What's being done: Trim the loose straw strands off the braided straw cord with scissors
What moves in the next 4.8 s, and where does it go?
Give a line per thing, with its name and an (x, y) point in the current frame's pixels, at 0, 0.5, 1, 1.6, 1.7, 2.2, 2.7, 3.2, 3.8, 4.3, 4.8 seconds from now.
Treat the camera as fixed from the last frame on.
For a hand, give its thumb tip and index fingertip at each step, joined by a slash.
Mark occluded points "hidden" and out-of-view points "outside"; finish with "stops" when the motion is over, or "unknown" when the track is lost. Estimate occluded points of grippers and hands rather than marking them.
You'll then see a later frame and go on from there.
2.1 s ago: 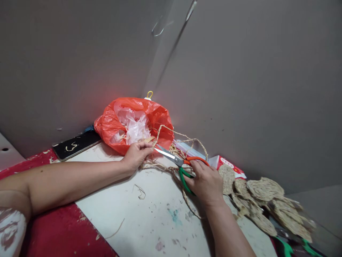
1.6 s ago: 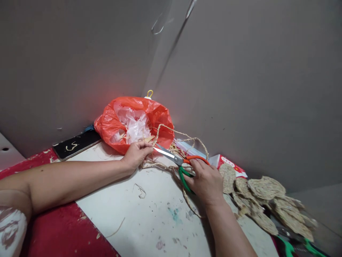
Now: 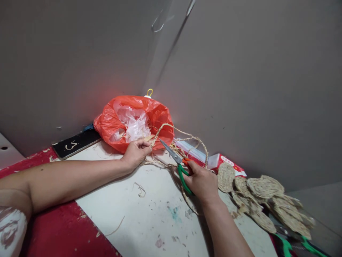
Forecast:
scissors with red and green handles: (179, 161) (174, 160) (175, 158) (174, 158) (174, 159) (173, 160) (177, 159) (181, 155) (203, 151) (191, 152) (177, 158)
braided straw cord: (175, 147) (174, 147) (175, 146) (176, 148) (176, 148) (174, 148) (173, 150) (172, 153) (174, 158) (172, 154) (168, 150)
left hand: (153, 150)/(150, 149) (154, 150)/(155, 144) stops
right hand: (178, 167)/(185, 167) (172, 167)/(179, 162) (174, 166)/(182, 162) (173, 166)/(180, 163) (172, 166)/(180, 164) (170, 168)/(176, 163) (173, 167)/(179, 166) (166, 161)/(172, 160) (182, 154)/(189, 157) (179, 155)/(182, 162) (171, 165)/(177, 165)

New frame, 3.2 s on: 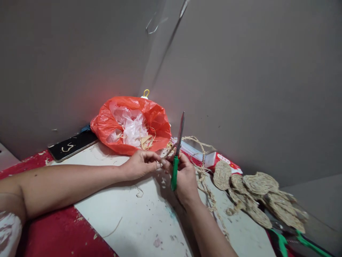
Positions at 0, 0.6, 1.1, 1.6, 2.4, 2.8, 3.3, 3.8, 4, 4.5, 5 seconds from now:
scissors with red and green handles: (177, 155) (198, 150) (187, 151) (174, 158) (169, 160) (169, 161) (178, 157) (197, 151) (202, 151) (195, 152) (190, 153)
braided straw cord: (169, 153) (170, 158) (169, 154) (164, 150) (169, 148) (169, 150) (169, 149) (171, 162) (172, 167) (170, 166) (168, 167)
left hand: (164, 165)/(164, 164) (161, 165)/(166, 161) (159, 156)/(159, 161) (154, 146)/(151, 151) (155, 144)/(152, 146) (149, 144)/(150, 146) (154, 146)/(152, 151) (167, 163)/(162, 170) (167, 168)/(164, 176) (167, 172)/(172, 173) (168, 169)/(169, 174)
right hand: (163, 161)/(169, 160) (178, 153)/(185, 157) (175, 154)/(179, 161) (168, 165)/(174, 165) (167, 167)/(176, 164) (167, 168)/(175, 163) (168, 161)/(174, 165) (176, 155)/(184, 157) (179, 155)/(188, 157) (174, 159)/(184, 158) (171, 161)/(179, 159)

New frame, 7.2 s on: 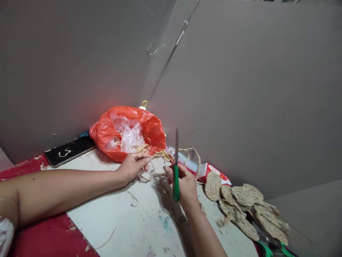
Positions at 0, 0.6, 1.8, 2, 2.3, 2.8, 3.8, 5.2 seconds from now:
scissors with red and green handles: (176, 164) (214, 160) (170, 163) (168, 165) (168, 168) (168, 167) (165, 171) (167, 171)
braided straw cord: (160, 174) (169, 172) (160, 165) (159, 168) (158, 168) (157, 168) (156, 167) (160, 156)
left hand: (153, 159)/(153, 159) (160, 179)/(157, 189) (149, 161)/(149, 163) (149, 160)/(149, 161) (150, 156)/(148, 160) (150, 158)/(152, 158) (149, 156)/(150, 155) (145, 157)/(148, 158)
right hand: (164, 168)/(168, 172) (187, 161)/(195, 163) (167, 170)/(172, 171) (168, 174)/(173, 171) (169, 177)/(174, 168) (168, 176)/(174, 168) (165, 178)/(170, 180) (166, 178)/(171, 173)

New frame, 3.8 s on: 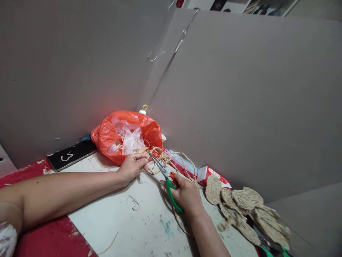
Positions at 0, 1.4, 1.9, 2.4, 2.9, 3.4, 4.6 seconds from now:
braided straw cord: (158, 171) (161, 160) (162, 160) (162, 160) (162, 161) (162, 160) (159, 163)
left hand: (150, 159)/(151, 159) (147, 161)/(149, 162) (147, 161)/(148, 161) (146, 161)/(146, 163) (144, 164)/(143, 168) (142, 162)/(142, 166) (145, 159)/(143, 160)
right hand: (166, 182)/(171, 183) (167, 182)/(172, 177) (170, 181)/(173, 176) (169, 182)/(173, 176) (168, 182)/(172, 178) (167, 182)/(172, 177) (167, 183)/(171, 182)

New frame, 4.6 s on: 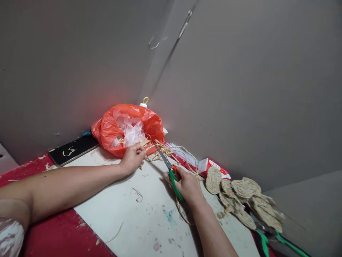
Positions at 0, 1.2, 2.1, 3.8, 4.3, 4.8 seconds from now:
scissors with red and green handles: (170, 168) (165, 167) (168, 163) (172, 157) (174, 159) (176, 161)
braided straw cord: (161, 156) (165, 154) (166, 158) (159, 166) (161, 165) (163, 164)
left hand: (147, 153)/(145, 154) (152, 153)/(148, 151) (155, 154)/(152, 151) (160, 169)/(155, 171) unknown
right hand: (169, 175)/(173, 175) (165, 173)/(170, 176) (167, 170)/(171, 167) (163, 162)/(166, 160) unknown

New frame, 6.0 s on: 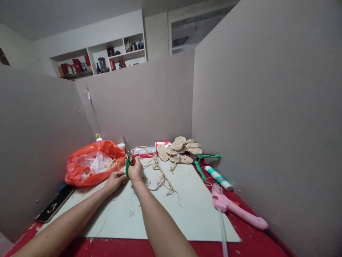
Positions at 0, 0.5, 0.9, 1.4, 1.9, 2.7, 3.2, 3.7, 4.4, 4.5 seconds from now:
scissors with red and green handles: (129, 156) (135, 157) (134, 156) (133, 156) (130, 158) (133, 158) (133, 159) (133, 164) (132, 171) (132, 174)
braided straw cord: (157, 171) (149, 167) (147, 166) (147, 166) (149, 167) (148, 170) (143, 170) (135, 167) (121, 178) (120, 181)
left hand: (129, 176)/(128, 179) (124, 174)/(126, 175) (125, 173)/(125, 176) (125, 172)/(125, 176) (125, 174)/(123, 177) (123, 175)/(125, 178) (118, 174)/(121, 175) (117, 172)/(119, 171) (116, 171)/(116, 172) (116, 171)/(116, 172)

